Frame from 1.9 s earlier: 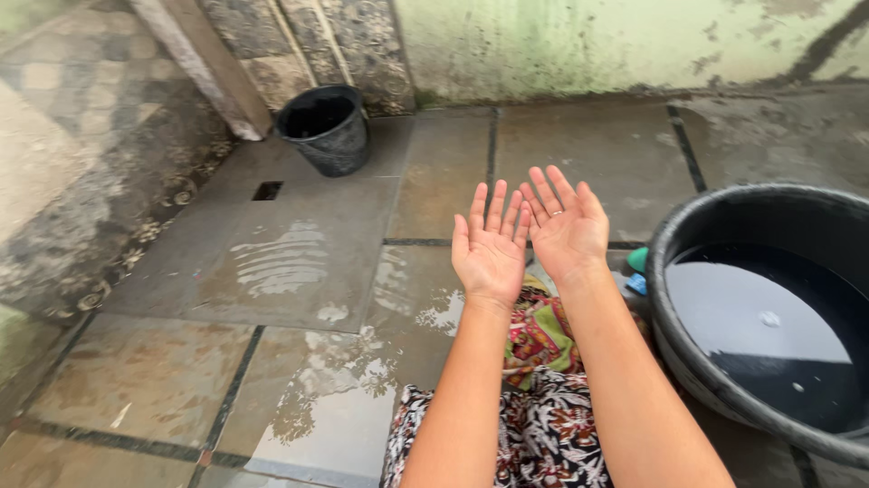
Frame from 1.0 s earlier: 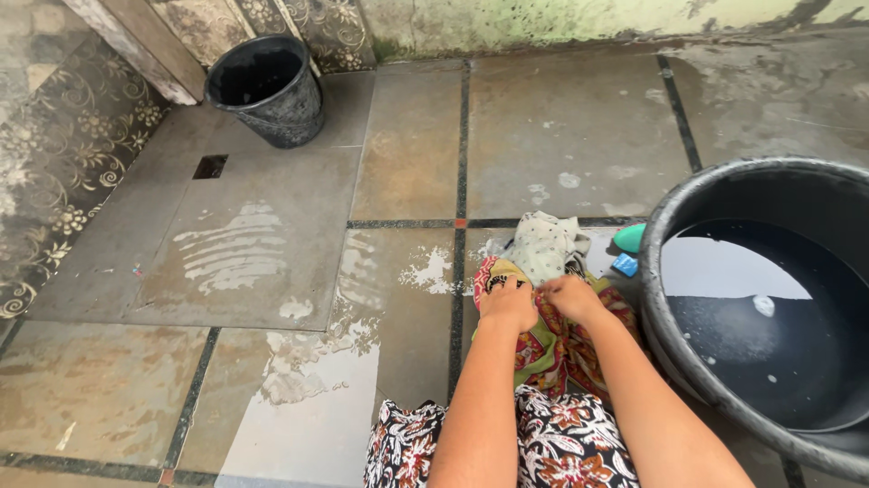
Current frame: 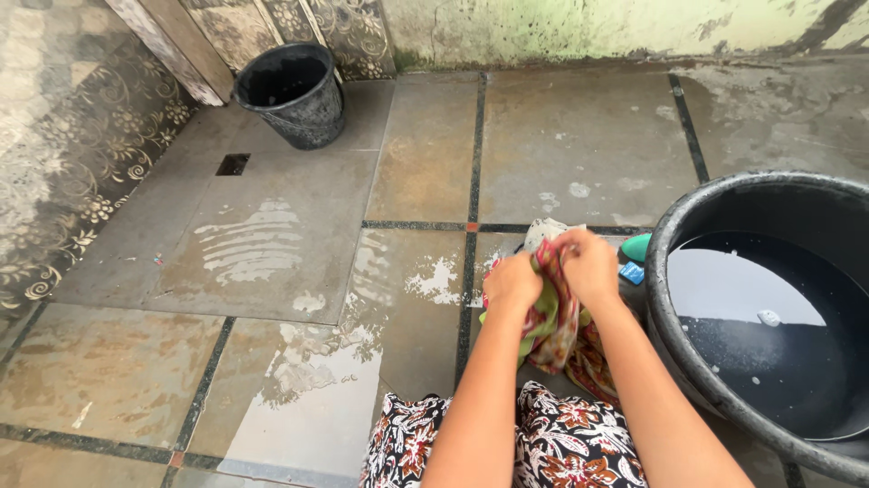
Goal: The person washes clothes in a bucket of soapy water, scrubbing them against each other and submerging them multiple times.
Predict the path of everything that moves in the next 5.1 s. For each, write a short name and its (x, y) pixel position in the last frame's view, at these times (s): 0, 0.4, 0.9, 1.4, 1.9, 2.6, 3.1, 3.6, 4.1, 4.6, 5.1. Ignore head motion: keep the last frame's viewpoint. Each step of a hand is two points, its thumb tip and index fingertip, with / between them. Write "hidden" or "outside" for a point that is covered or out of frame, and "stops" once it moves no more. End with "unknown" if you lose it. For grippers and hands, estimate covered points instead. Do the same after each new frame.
green and pink floral cloth: (549, 301) (533, 285) (611, 242) outside outside (797, 293) (780, 306) (803, 289) (744, 320) (782, 306) (838, 270)
left hand: (531, 275)/(529, 265) (507, 199)/(512, 196) (524, 178)/(528, 163) (787, 181)/(800, 155) (771, 294)/(752, 270) (691, 327)/(722, 306) (697, 321)/(701, 301) (704, 311)/(717, 288) (686, 322)/(665, 299) (732, 282)/(734, 272) (743, 260)/(746, 246)
right hand: (572, 252)/(560, 244) (535, 257)/(545, 229) (667, 199)/(658, 184) outside outside (689, 322)/(710, 294) (691, 327)/(695, 301) (742, 302)/(749, 286) (692, 335)/(707, 332) (782, 306)/(785, 319) (832, 295)/(834, 300)

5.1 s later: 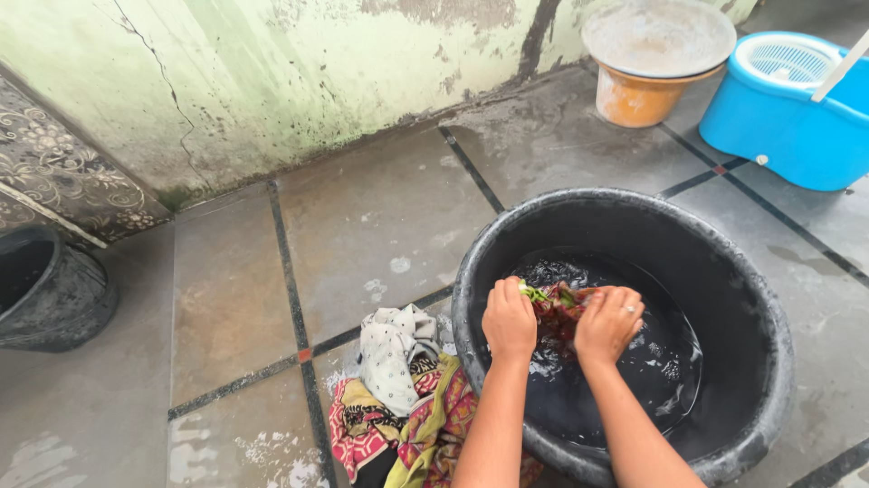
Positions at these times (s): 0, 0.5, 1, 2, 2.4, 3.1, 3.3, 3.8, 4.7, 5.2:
green and pink floral cloth: (559, 309) (566, 327) (561, 323) (584, 341) (582, 337) (577, 320) (583, 321) (581, 325) (567, 324) (580, 333)
left hand: (523, 294)/(519, 281) (528, 373)/(525, 361) (527, 329)/(526, 323) (529, 365)/(526, 355) (529, 363)/(526, 353) (527, 334)/(524, 322) (529, 331)/(527, 322) (528, 341)/(524, 329) (528, 337)/(525, 321) (526, 328)/(524, 318)
right hand: (601, 293)/(605, 295) (558, 370)/(558, 336) (566, 339)/(567, 335) (552, 333)/(578, 296) (576, 379)/(573, 351) (599, 275)/(601, 270) (562, 291)/(570, 279) (570, 370)/(565, 331) (581, 291)/(586, 293) (552, 348)/(559, 315)

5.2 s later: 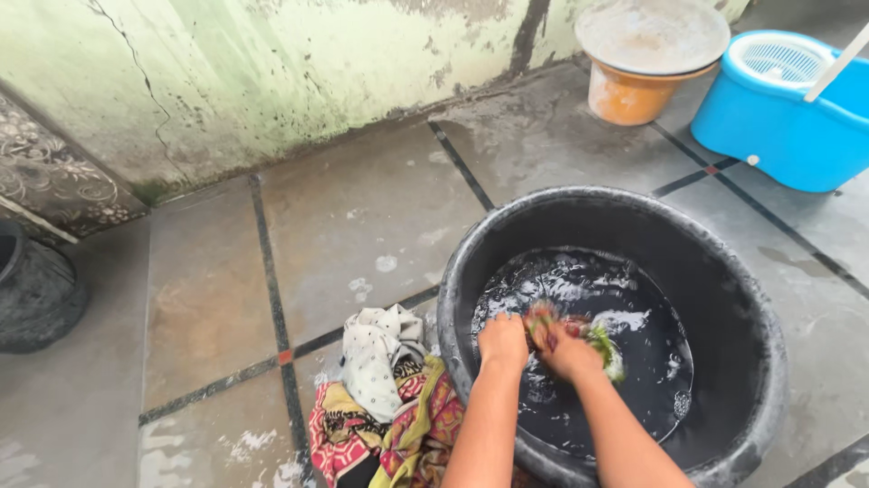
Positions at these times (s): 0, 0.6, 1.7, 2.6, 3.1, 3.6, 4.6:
green and pink floral cloth: (570, 339) (594, 353) (603, 348) (566, 340) (583, 323) (591, 321) (590, 341)
left hand: (515, 334)/(514, 324) (518, 350)/(516, 335) (519, 338)/(518, 328) (527, 333)/(520, 326) (519, 338)/(518, 320) (521, 336)/(520, 321) (533, 331)/(540, 292)
right hand: (542, 354)/(550, 320) (564, 317)/(575, 319) (552, 353)/(571, 351) (546, 324)/(550, 320) (601, 289)/(611, 277) (558, 319)/(562, 297) (556, 294)/(567, 306)

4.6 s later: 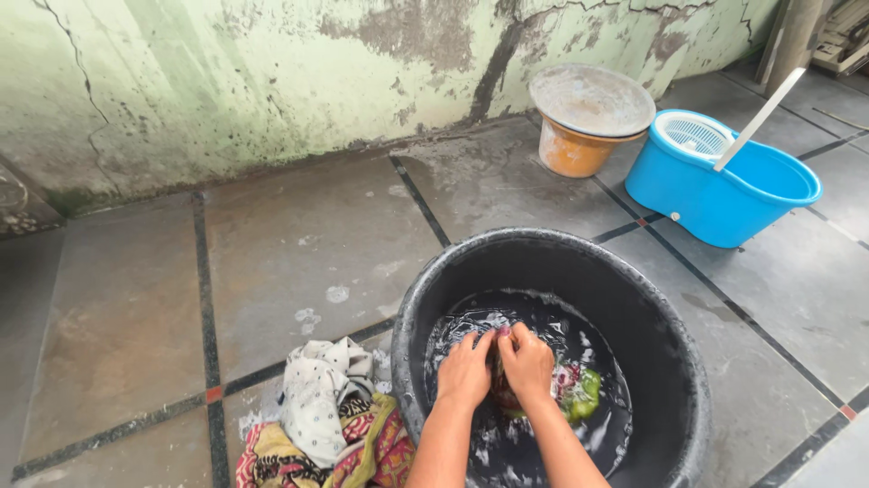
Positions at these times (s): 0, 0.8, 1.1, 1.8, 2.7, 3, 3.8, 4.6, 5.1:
green and pink floral cloth: (536, 380) (541, 391) (542, 390) (510, 382) (507, 378) (514, 362) (509, 379) (508, 367) (519, 380)
left hand: (481, 368)/(490, 329) (475, 360)/(479, 352) (473, 368)/(475, 359) (470, 363)/(471, 353) (472, 365)/(472, 356) (482, 361)/(480, 324) (473, 404)/(474, 388) (477, 337)/(474, 337) (476, 361)/(474, 352)
right hand: (506, 331)/(515, 344) (499, 346)/(503, 337) (473, 410)/(501, 386) (533, 344)/(534, 335) (515, 357)/(518, 354) (536, 321)/(540, 320) (496, 420)/(494, 386) (523, 327)/(522, 314) (509, 418)/(507, 400)

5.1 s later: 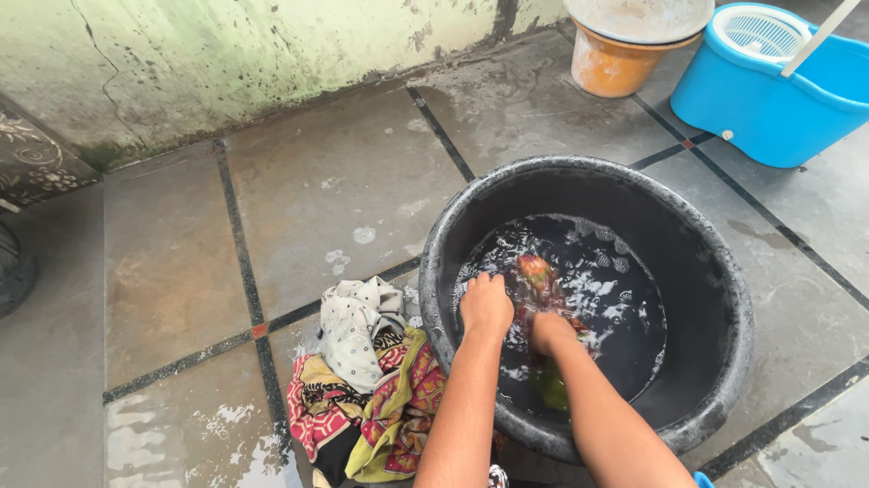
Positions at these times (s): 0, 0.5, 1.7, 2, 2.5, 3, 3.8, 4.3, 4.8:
green and pink floral cloth: (546, 312) (533, 322) (546, 236) (533, 221) (543, 275) (557, 280) (527, 301) (553, 298) (553, 298)
red, black and cream patterned cloth: (322, 407) (322, 407) (322, 407) (322, 407) (322, 407) (322, 407) (322, 407) (315, 397) (328, 389)
left hand: (501, 293)/(498, 285) (501, 306)/(506, 290) (534, 234)/(521, 221) (517, 209)/(496, 194) (532, 278)/(533, 245) (565, 278)/(551, 264) (467, 292)/(466, 280) (309, 409)/(284, 374) (326, 417)/(299, 369)
right hand: (535, 348)/(534, 332) (543, 278)/(558, 268) (586, 250)/(573, 244) (566, 274)/(531, 273) (589, 254)/(539, 251) (572, 260)/(567, 257) (521, 277)/(528, 278) (328, 396)/(306, 374) (326, 390)/(328, 375)

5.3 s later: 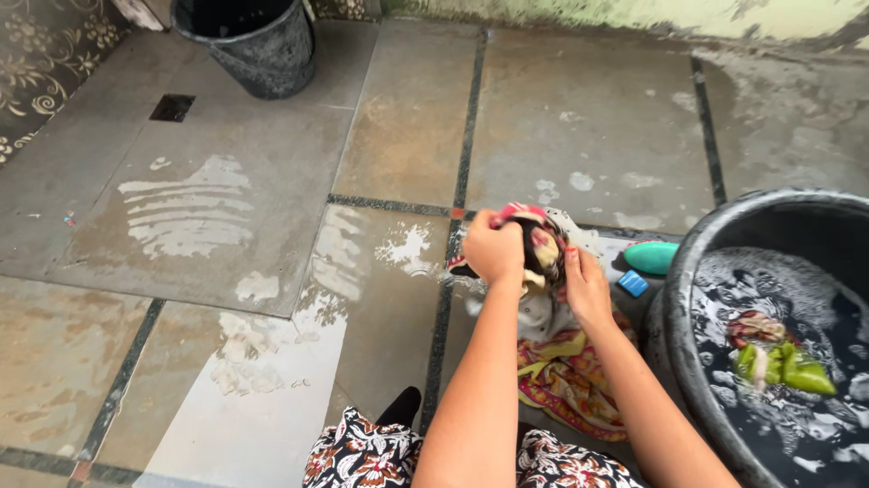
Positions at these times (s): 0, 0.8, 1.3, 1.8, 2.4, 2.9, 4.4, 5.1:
green and pink floral cloth: (774, 355) (774, 355) (774, 355) (774, 355) hidden hidden (773, 443) (745, 433)
red, black and cream patterned cloth: (532, 247) (598, 210) (630, 227) outside (848, 385) (788, 345) (802, 336) (763, 341)
red, black and cream patterned cloth: hidden (496, 258) (502, 292) stops
white dotted cloth: (543, 309) (583, 358) (571, 307) stops
left hand: (510, 225)/(505, 220) (559, 153)/(546, 153) (503, 176)/(500, 184) outside/(850, 193) (807, 365)/(799, 315) (750, 392)/(777, 348) (802, 345)/(824, 322) (729, 366)/(728, 358)
right hand: (572, 252)/(565, 255) (587, 278)/(586, 277) (703, 208)/(689, 189) outside outside (753, 395)/(763, 354) (821, 347)/(834, 334) (766, 375)/(761, 366)

